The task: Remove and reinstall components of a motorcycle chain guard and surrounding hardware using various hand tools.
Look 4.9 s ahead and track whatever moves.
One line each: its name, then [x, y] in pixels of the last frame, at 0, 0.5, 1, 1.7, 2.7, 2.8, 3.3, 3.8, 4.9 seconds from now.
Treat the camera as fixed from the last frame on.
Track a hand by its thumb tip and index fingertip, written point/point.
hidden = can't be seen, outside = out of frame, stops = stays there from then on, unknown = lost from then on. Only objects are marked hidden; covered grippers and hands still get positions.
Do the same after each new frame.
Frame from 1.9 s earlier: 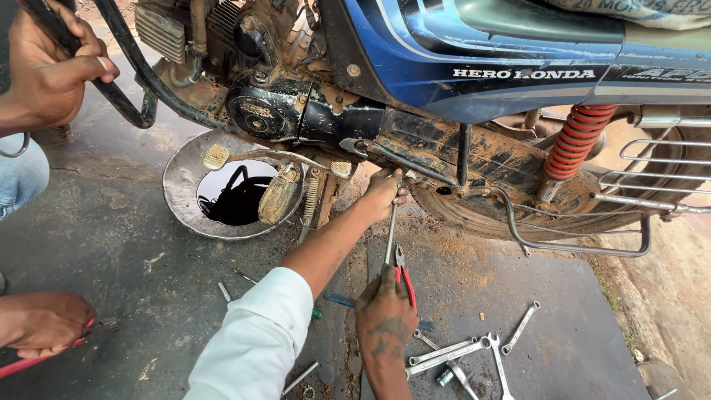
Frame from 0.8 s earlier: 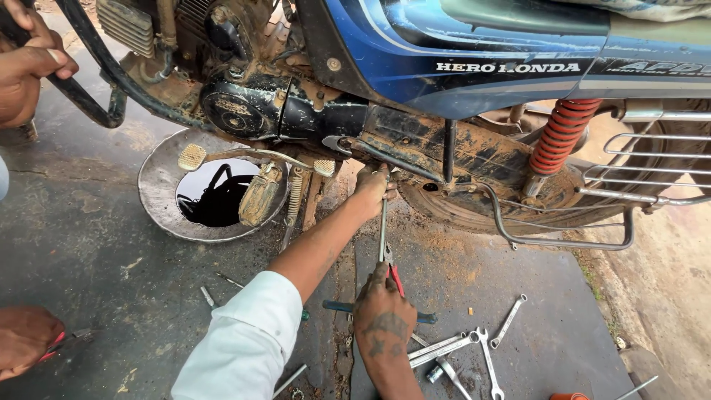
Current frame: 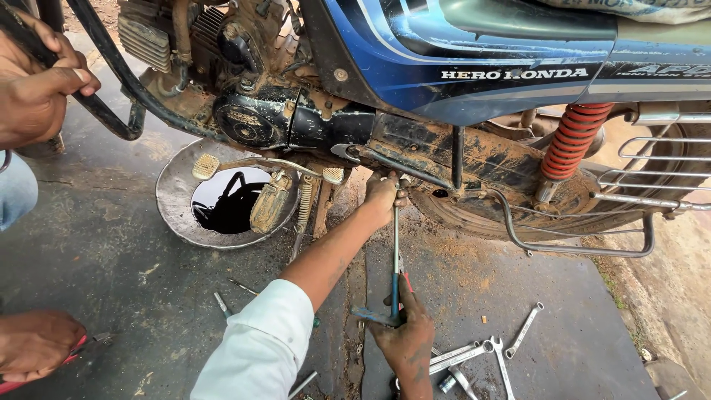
blue T-handle socket wrench: [397, 251] [401, 276] [401, 301] [406, 312] stops
green and yellow screwdriver: [315, 319] [315, 319] [315, 319] [325, 326] [388, 240] [388, 239] [390, 234] [402, 237] hidden
left hand: [394, 178]/[394, 178] [381, 195]/[385, 200] [389, 196]/[387, 198] [383, 152]/[360, 159] [390, 156]/[373, 163] [391, 157]/[372, 163] [396, 160]/[379, 165] [395, 158]/[375, 164] [400, 161]/[381, 164]
right hand: [354, 321]/[403, 278] [380, 332]/[400, 305] [390, 356]/[404, 336] [334, 345]/[330, 334] [385, 262]/[389, 249] [386, 262]/[392, 249] [390, 254]/[403, 241] [399, 250]/[403, 238] [446, 174]/[425, 188]

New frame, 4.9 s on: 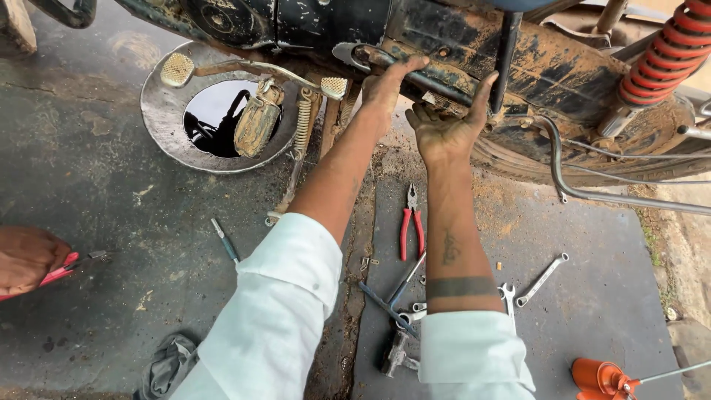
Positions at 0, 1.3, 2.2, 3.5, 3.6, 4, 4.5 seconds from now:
left hand: [424, 64]/[400, 72] [418, 65]/[412, 70] [426, 77]/[410, 88] stops
right hand: [484, 85]/[451, 107] [466, 88]/[451, 83] [402, 124]/[391, 111] [411, 95]/[418, 93] [411, 96]/[416, 94] [415, 95]/[416, 97] [416, 92]/[417, 96]

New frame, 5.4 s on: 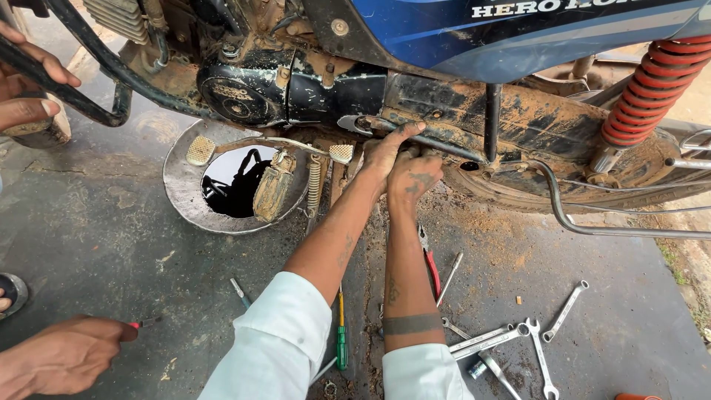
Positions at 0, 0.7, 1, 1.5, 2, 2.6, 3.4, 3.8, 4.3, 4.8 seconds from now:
silver double-ended ring spanner: hidden [587, 222] [587, 222] [564, 228] [558, 227] [534, 255] [471, 227] [459, 181] [463, 173] [455, 177]
left hand: [419, 130]/[410, 140] [413, 148]/[397, 142] [404, 143]/[393, 136] [385, 153]/[384, 148] [387, 152]/[384, 147] [397, 145]/[371, 145] [405, 147]/[411, 146] [412, 148]/[416, 145] [409, 149]/[413, 148] [420, 147]/[412, 141]
right hand: [414, 147]/[410, 156] [461, 252]/[467, 243] [539, 279]/[544, 279] [521, 244]/[540, 224] [516, 248]/[528, 226] [515, 258]/[514, 258] [461, 231]/[456, 224] [425, 163]/[432, 151] [419, 154]/[424, 147] [422, 153]/[425, 146]

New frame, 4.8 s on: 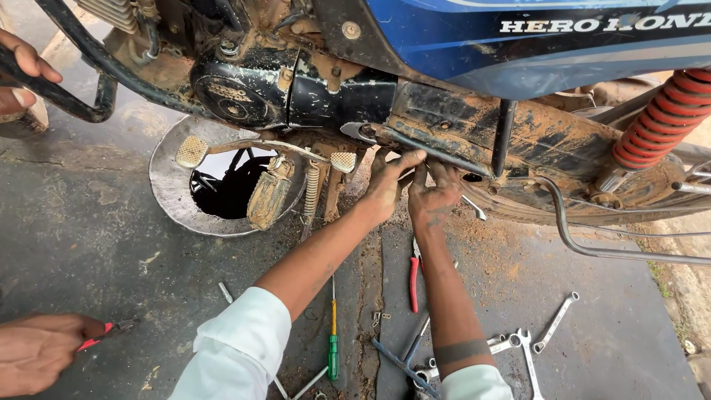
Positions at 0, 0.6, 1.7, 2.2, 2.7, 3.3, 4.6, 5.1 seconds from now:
silver double-ended ring spanner: [458, 196] [457, 197] hidden [454, 191] [450, 202] [432, 160] [441, 277] [436, 327]
left hand: [422, 159]/[413, 150] [426, 142]/[416, 148] [422, 140]/[413, 148] [426, 140]/[419, 147] [428, 139]/[423, 147] [427, 140]/[418, 151] [414, 259]/[403, 259] [364, 321]/[356, 305]
right hand: [423, 163]/[427, 156] [422, 162]/[424, 157] [422, 161]/[422, 157] [424, 164]/[434, 156] [427, 157]/[427, 155] [426, 158]/[419, 152] [410, 277]/[411, 265] [381, 359]/[374, 356]

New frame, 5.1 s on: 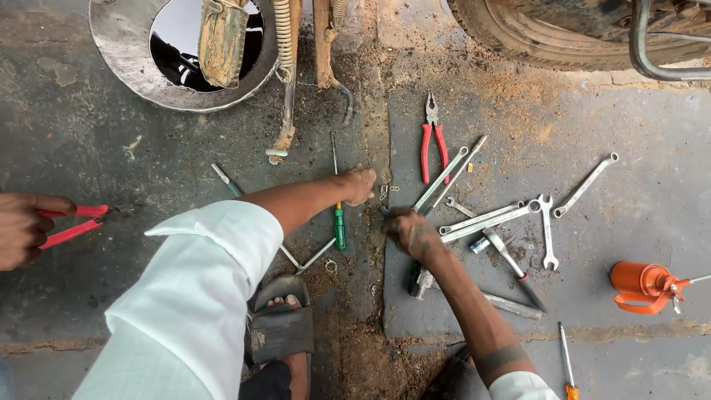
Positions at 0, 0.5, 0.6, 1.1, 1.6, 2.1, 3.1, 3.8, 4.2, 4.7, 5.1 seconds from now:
left hand: [375, 195]/[366, 180] [428, 94]/[413, 97] [424, 51]/[415, 58] outside outside outside outside outside outside outside outside
right hand: [393, 229]/[385, 227] [388, 245]/[394, 240] [382, 239]/[390, 233] [369, 236]/[377, 222] [408, 128]/[412, 118] outside outside outside outside outside outside

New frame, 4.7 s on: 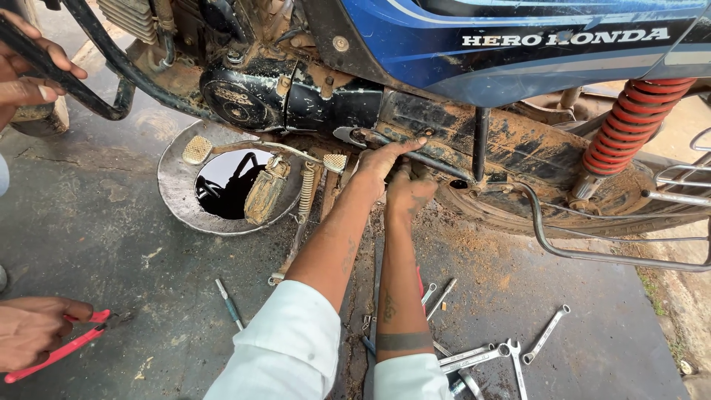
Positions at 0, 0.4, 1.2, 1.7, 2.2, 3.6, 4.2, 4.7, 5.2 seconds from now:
blue T-handle socket wrench: [430, 314] [430, 314] [430, 314] [448, 336] [415, 279] [400, 272] [392, 278] [404, 261] [419, 269]
left hand: [421, 145]/[410, 153] [421, 145]/[407, 155] [406, 161]/[411, 169] [411, 161]/[402, 160] [407, 181]/[401, 170] [410, 176]/[402, 158] [410, 174]/[413, 165] stops
right hand: [406, 160]/[407, 158] [408, 164]/[405, 160] [422, 318]/[429, 319] [416, 340]/[424, 347] [391, 291]/[403, 272] [408, 324]/[392, 322] [361, 284]/[406, 268] [374, 280]/[378, 285] [393, 290]/[379, 279]

